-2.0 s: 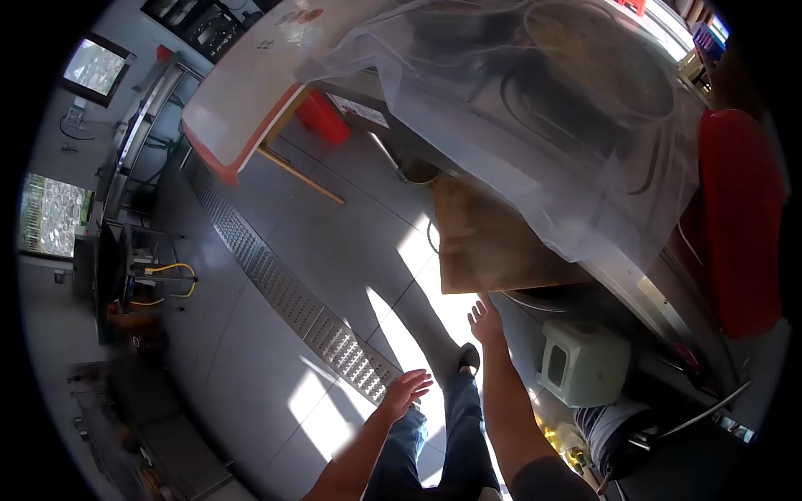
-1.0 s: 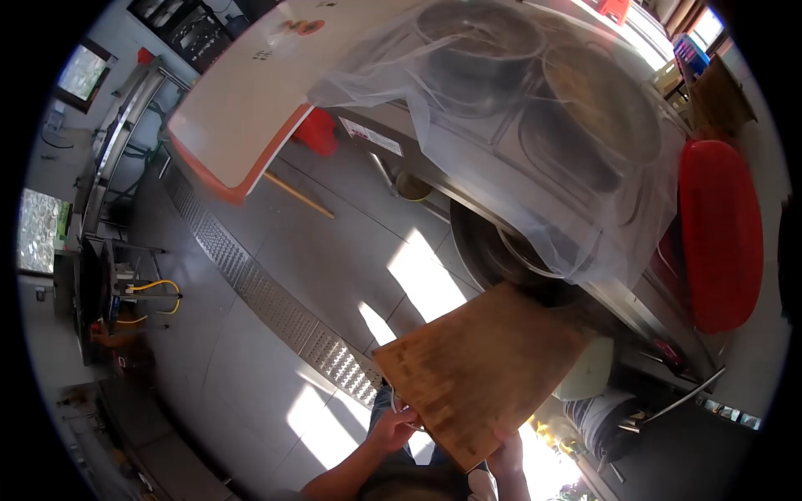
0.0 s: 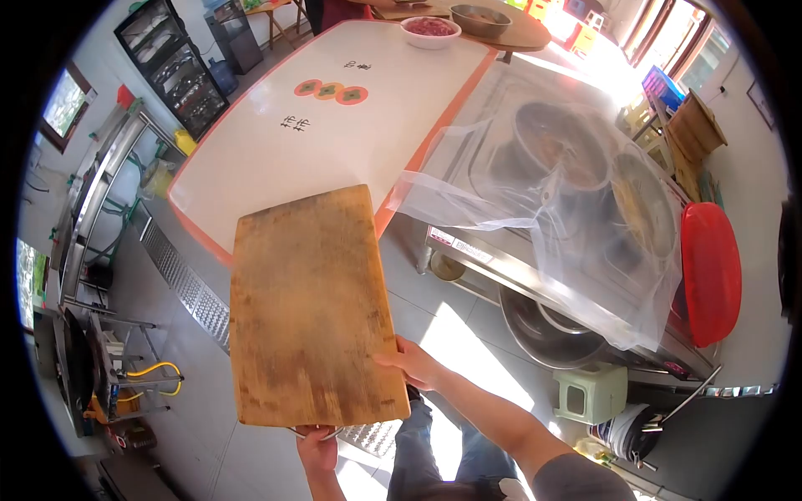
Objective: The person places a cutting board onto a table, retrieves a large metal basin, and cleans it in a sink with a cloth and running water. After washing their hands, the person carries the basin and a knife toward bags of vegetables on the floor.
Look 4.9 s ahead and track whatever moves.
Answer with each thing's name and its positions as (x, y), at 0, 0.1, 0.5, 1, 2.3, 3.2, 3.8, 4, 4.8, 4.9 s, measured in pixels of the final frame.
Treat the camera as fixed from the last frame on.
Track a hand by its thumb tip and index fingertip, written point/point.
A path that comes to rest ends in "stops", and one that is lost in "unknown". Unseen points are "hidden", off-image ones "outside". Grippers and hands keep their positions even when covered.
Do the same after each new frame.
wooden cutting board: (313, 307) (309, 288) (314, 219) (304, 211) stops
large steel basin: hidden hidden hidden hidden (585, 327) (577, 419) (595, 463) (526, 487) (154, 381) (129, 357)
left hand: (321, 430)/(307, 408) (321, 409)/(320, 392) (306, 333)/(314, 324) (518, 384)/(515, 383) (566, 332)/(573, 328) (536, 428)/(536, 401) outside outside (165, 459)/(165, 453) (142, 434)/(142, 431)
right hand: (379, 356)/(372, 346) (371, 328)/(369, 326) (444, 377)/(440, 376) (536, 426)/(536, 423) (498, 457)/(493, 459) (562, 480)/(561, 476) outside/(616, 495) outside (150, 390)/(152, 397) (121, 335)/(124, 342)

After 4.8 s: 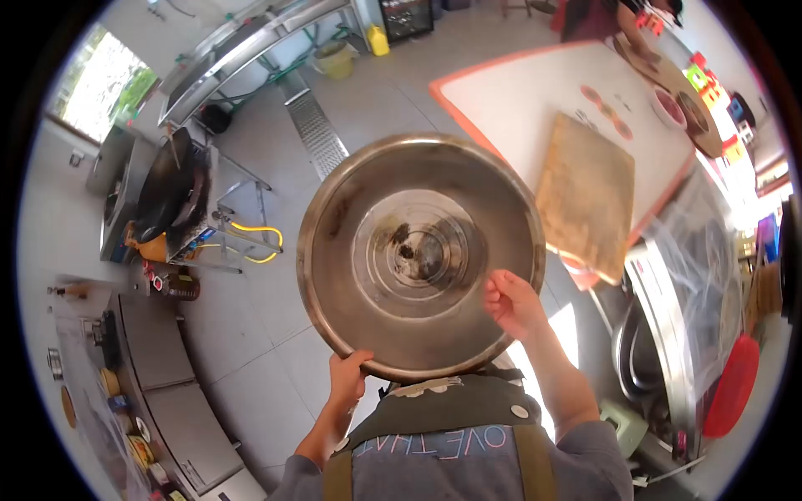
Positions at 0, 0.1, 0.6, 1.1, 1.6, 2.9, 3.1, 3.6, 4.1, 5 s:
large steel basin: (420, 257) (373, 221) (302, 138) (347, 57) (359, 34) (396, 28) (397, 29) (371, 6) (290, 8) (238, 44)
left hand: (368, 351)/(365, 344) (333, 311)/(329, 306) (270, 178)/(267, 180) (302, 53)/(305, 58) (303, 33)/(305, 36) (378, 28)/(372, 32) (378, 27)/(372, 32) (337, 6)/(345, 12) (266, 7)/(269, 11) (225, 46)/(225, 46)
right hand: (501, 274)/(499, 282) (450, 194)/(450, 203) (346, 89)/(356, 92) (378, 37)/(382, 38) (376, 18)/(378, 19) (398, 25)/(401, 27) (399, 26)/(401, 28) outside outside outside

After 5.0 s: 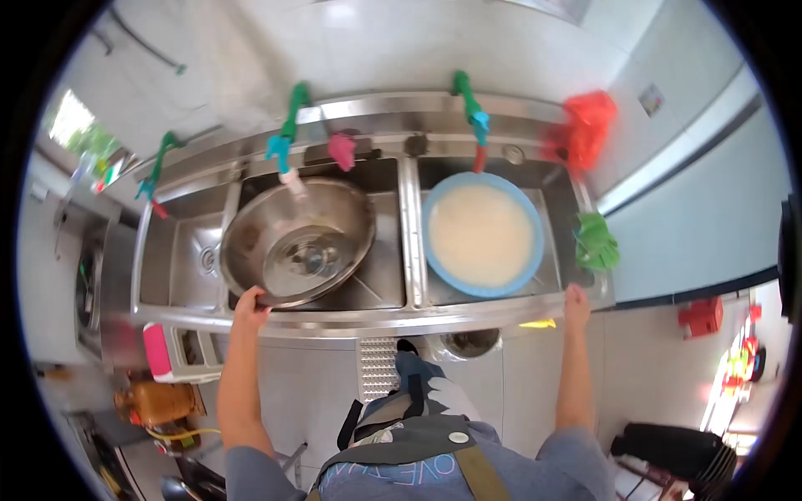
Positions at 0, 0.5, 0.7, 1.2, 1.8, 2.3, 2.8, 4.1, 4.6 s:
large steel basin: (299, 243) (309, 248) (309, 249) (309, 249) (309, 249) (309, 249) (296, 246) (246, 286) (246, 286)
green cleaning cloth: (595, 240) (592, 236) (595, 240) (493, 155) (308, 277) (308, 277) (308, 277) (308, 277) hidden
blue tap handle: (278, 148) (278, 148) (278, 148) (278, 148) (278, 148) (292, 146) (327, 145) (332, 144) hidden
left hand: (261, 287)/(260, 290) (267, 301)/(265, 307) (267, 302)/(262, 305) (246, 365)/(245, 364) (263, 455)/(266, 457) (196, 326)/(196, 320) (241, 264)/(242, 269) (187, 396)/(191, 398) (185, 411)/(189, 411)
right hand: (569, 292)/(570, 288) (597, 248)/(599, 233) (610, 238)/(612, 234) (512, 149)/(516, 141) (250, 155)/(268, 137) (261, 137)/(278, 139) (299, 247)/(312, 239) (278, 140)/(291, 139) (107, 247)/(106, 240)

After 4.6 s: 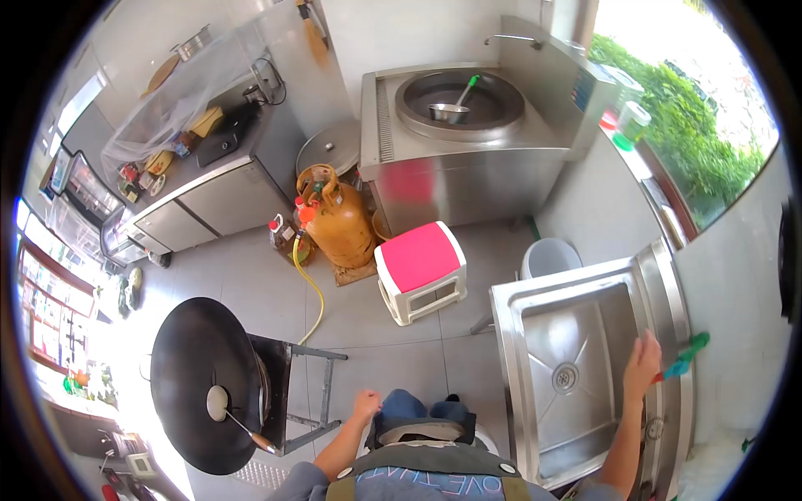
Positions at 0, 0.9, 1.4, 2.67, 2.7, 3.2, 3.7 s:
steel ladle with green handle: (452, 108) (452, 108) (452, 105) (459, 106) (459, 106) (461, 106) (473, 125)
left hand: (378, 394)/(378, 396) (331, 276)/(334, 285) (346, 277)/(348, 285) (350, 293)/(352, 301) (350, 293)/(352, 301) (351, 286)/(352, 293) (351, 287)/(353, 291)
right hand: (641, 342)/(648, 331) (466, 132)/(467, 120) (447, 117)/(447, 109) (442, 105)/(444, 106) (441, 105)/(444, 106) (439, 104)/(441, 107) (435, 101)/(442, 104)

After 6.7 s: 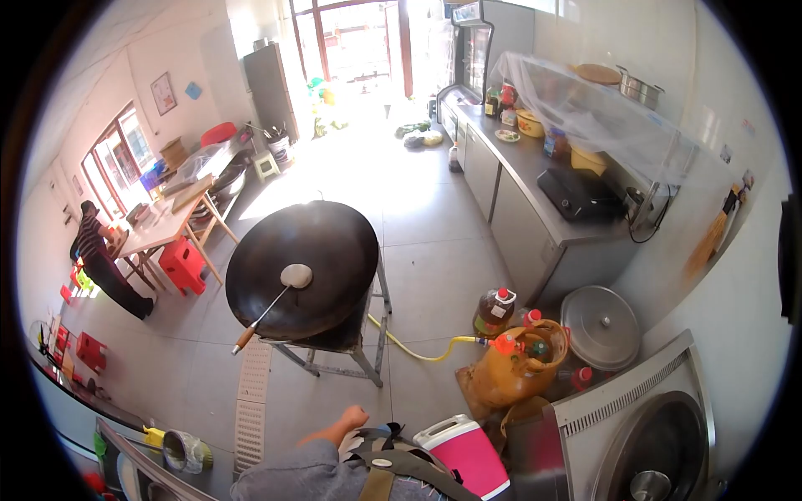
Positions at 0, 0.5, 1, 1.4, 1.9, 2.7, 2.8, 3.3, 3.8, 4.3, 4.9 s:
steel ladle with green handle: hidden hidden (662, 474) outside outside hidden outside hidden hidden outside outside

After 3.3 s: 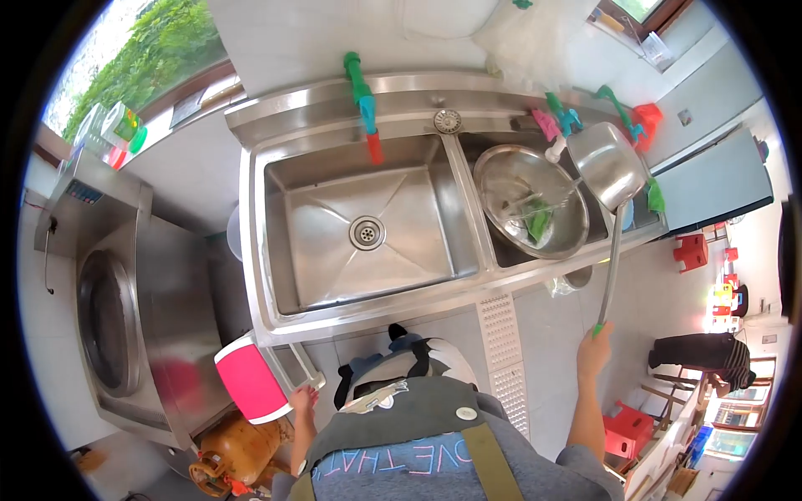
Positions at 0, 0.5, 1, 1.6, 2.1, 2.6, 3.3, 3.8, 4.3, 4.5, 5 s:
green cleaning cloth: (538, 222) (538, 222) (538, 222) (538, 222) (538, 222) (538, 206) (498, 228) (505, 187) (502, 226) (484, 180) (485, 153)
steel ladle with green handle: (614, 194) (204, 129) (106, 336) (108, 324) stops
left hand: (307, 386)/(308, 386) (285, 432)/(286, 429) (311, 464)/(312, 462) (292, 450)/(293, 448) (288, 397)/(290, 395) (515, 244)/(506, 246) (500, 219)/(492, 224) (501, 220)/(499, 227) (500, 220)/(498, 224) (498, 217)/(497, 222) (500, 220)/(502, 229)
right hand: (593, 326)/(602, 324) (313, 339)/(318, 328) (112, 368)/(115, 367) (154, 376)/(158, 384) (407, 321)/(403, 319) (545, 214)/(547, 209) (506, 238)/(500, 235) (514, 192)/(512, 184) (501, 224)/(497, 219) (482, 180)/(481, 183) (493, 161)/(494, 155)

